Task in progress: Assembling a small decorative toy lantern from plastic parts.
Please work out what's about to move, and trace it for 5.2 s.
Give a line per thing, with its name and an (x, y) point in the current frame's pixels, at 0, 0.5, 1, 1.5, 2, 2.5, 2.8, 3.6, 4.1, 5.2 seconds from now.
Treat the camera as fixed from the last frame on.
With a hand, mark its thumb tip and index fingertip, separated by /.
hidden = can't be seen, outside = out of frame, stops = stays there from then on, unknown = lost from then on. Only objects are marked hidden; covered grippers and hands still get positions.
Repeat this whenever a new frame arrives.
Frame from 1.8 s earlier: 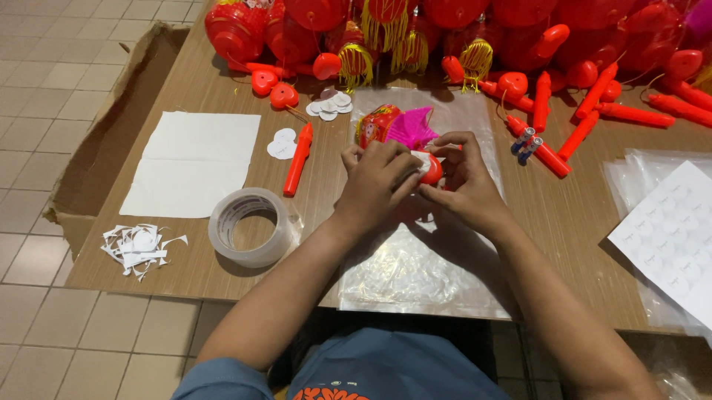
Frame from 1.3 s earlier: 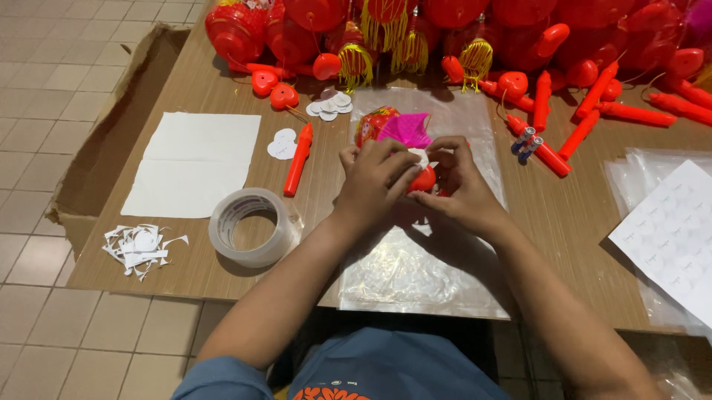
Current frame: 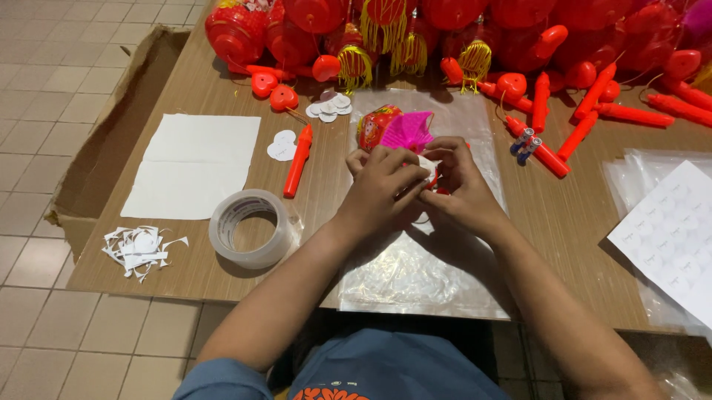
red toy lantern with pink roof: (400, 136) (410, 138) (390, 135) (388, 136) (389, 137) (387, 140) (388, 139) (386, 141) (392, 138) (386, 142)
crumpled white tissue: (427, 169) (401, 147) (415, 149) (416, 155) (409, 151) (430, 166) (430, 164) (429, 165) (421, 162) (430, 165)
left hand: (426, 184)/(425, 178) (404, 153)/(403, 148) (413, 164)/(413, 152) (417, 168)/(418, 161) (411, 163)/(411, 158) (426, 188)/(434, 173) (429, 183)/(433, 171) (423, 173)/(423, 166) (421, 172)/(425, 165) (428, 181)/(432, 170)
right hand: (418, 189)/(431, 146) (428, 165)/(436, 135) (439, 161)/(410, 144) (432, 170)/(409, 156) (435, 166)/(413, 154) (443, 158)/(423, 147) (453, 150)/(428, 143) (432, 174)/(417, 147) (454, 166)/(439, 151) (423, 197)/(418, 162)

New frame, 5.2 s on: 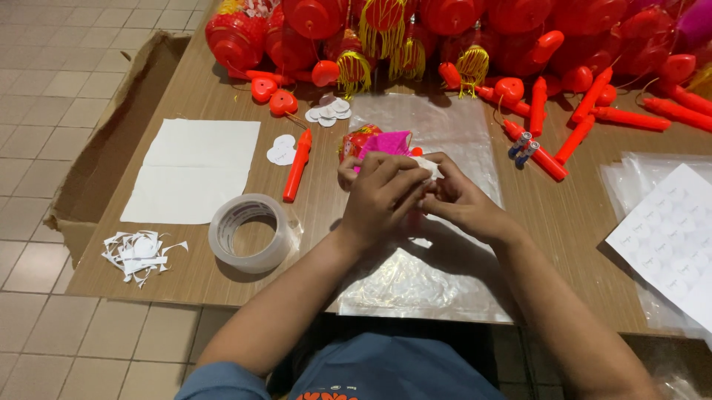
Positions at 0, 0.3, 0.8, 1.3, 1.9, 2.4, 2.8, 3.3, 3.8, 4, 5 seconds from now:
red toy lantern with pink roof: (385, 146) (392, 140) (406, 163) (397, 176) (417, 165) (417, 170) (417, 171) (416, 175) (416, 184) (416, 184) (414, 172)
crumpled white tissue: (428, 169) (413, 159) (396, 144) (375, 128) (403, 147) (398, 154) (405, 155) (405, 159) (413, 167) (408, 169) (391, 161)
left hand: (427, 184)/(431, 173) (415, 171)/(414, 163) (400, 155)/(395, 150) (374, 139)/(372, 132) (402, 164)/(404, 154) (396, 168)/(397, 161) (404, 170)/(406, 163) (403, 174)/(406, 165) (414, 184)/(416, 167) (407, 177)/(415, 159) (403, 164)/(389, 140)
right hand: (422, 200)/(416, 165) (428, 190)/(430, 154) (420, 211)/(416, 177) (416, 180)/(425, 142) (432, 159)/(428, 157) (437, 163)/(430, 159) (434, 162)/(427, 159) (430, 168)/(421, 165) (427, 175)/(419, 172) (426, 176)/(421, 175) (426, 178)/(429, 176)

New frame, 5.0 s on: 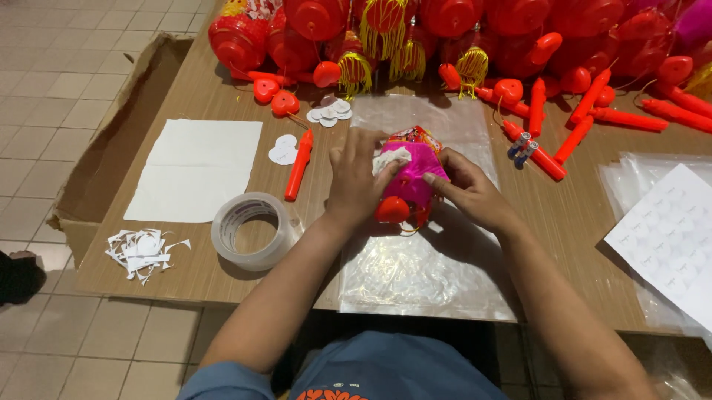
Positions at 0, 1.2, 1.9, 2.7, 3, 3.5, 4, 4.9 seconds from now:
red toy lantern with pink roof: (413, 171) (420, 174) (413, 168) (415, 169) (416, 164) (418, 168) (420, 170) (420, 149)
crumpled white tissue: (390, 160) (407, 170) (384, 152) (402, 160) (396, 149) (411, 167) (407, 165) (399, 162)
left hand: (402, 163)/(389, 140) (408, 175)/(405, 162) (390, 149)/(389, 147) (401, 164)/(397, 160) (396, 154)/(391, 146) (410, 173)/(404, 173) (400, 176)/(406, 166) (405, 163)/(397, 159)
right hand: (425, 177)/(428, 175) (435, 161)/(433, 153) (427, 172)/(429, 162) (426, 171)/(425, 161) (431, 168)/(428, 156) (428, 169)/(426, 156) (431, 166)/(428, 154) (435, 159)/(439, 154)

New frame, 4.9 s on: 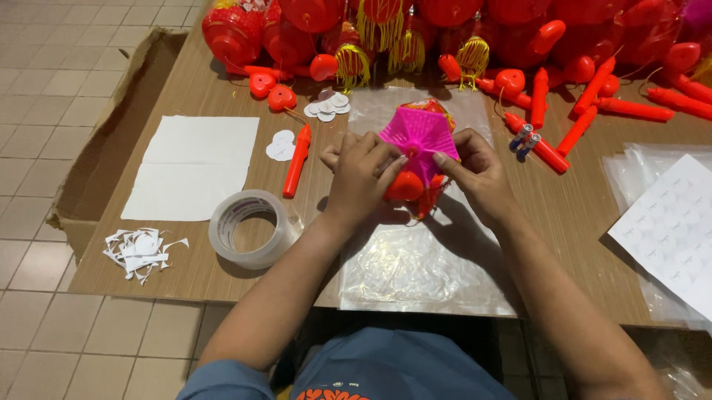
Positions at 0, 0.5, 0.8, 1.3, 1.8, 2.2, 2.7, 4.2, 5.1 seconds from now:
red toy lantern with pink roof: (419, 144) (417, 158) (422, 177) (425, 175) (412, 170) (412, 173) (417, 173) (413, 166) (415, 174)
crumpled white tissue: (398, 158) (419, 164) (421, 174) (418, 171) (386, 150) (404, 157) (392, 159) (388, 152) (392, 164)
left hand: (405, 158)/(396, 155) (412, 168)/(410, 161) (417, 181)/(416, 173) (415, 175)/(413, 166) (390, 147)/(387, 142) (405, 159)/(402, 151) (398, 161)/(397, 141) (392, 149)/(389, 147) (402, 170)/(403, 155)
right hand: (435, 154)/(440, 149) (424, 172)/(428, 159) (432, 160)/(431, 145) (436, 155)/(440, 144) (422, 173)/(427, 166) (425, 167)/(423, 163) (429, 162)/(426, 151) (425, 170)/(427, 157) (427, 174)/(428, 157)

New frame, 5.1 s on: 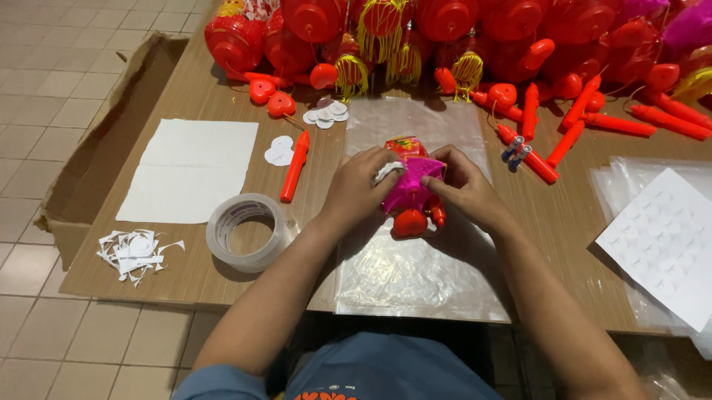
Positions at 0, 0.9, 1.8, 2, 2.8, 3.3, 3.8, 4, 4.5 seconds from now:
crumpled white tissue: (389, 170) (408, 179) (391, 167) (381, 150) (385, 162) (400, 166) (387, 162) (380, 153) (404, 178)
left hand: (400, 176)/(400, 162) (411, 191)/(417, 176) (399, 161)/(401, 157) (382, 149)/(383, 139) (398, 160)/(397, 156) (409, 174)/(406, 140) (397, 168)/(392, 166) (394, 155)/(387, 155) (400, 190)/(407, 165)
right hand: (424, 180)/(425, 164) (423, 185)/(423, 173) (421, 185)/(425, 173) (429, 169)/(432, 163) (422, 187)/(423, 169) (425, 175)/(426, 173) (419, 192)/(418, 173) stops

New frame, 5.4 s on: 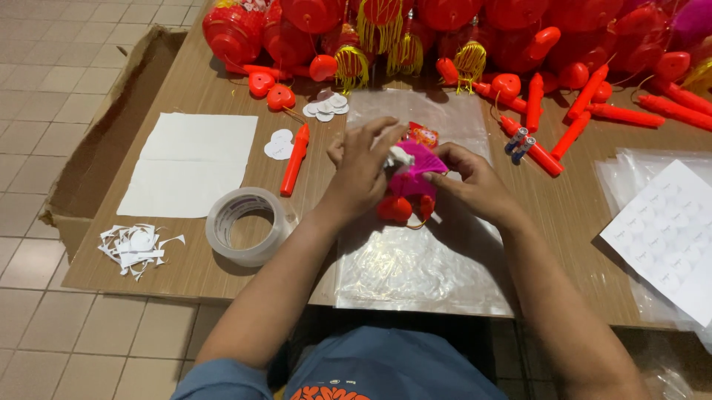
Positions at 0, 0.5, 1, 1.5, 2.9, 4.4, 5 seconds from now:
red toy lantern with pink roof: (414, 167) (408, 178) (414, 168) (413, 173) (411, 172) (408, 181) (406, 175)
crumpled white tissue: (399, 157) (399, 167) (390, 148) (402, 171) (386, 144) (400, 163) (401, 161)
left hand: (378, 168)/(404, 125) (394, 176)/(406, 157) (385, 157)/(398, 115) (393, 176)/(401, 164) (382, 161)/(401, 139) (391, 174)/(402, 159) (394, 174)/(395, 154)

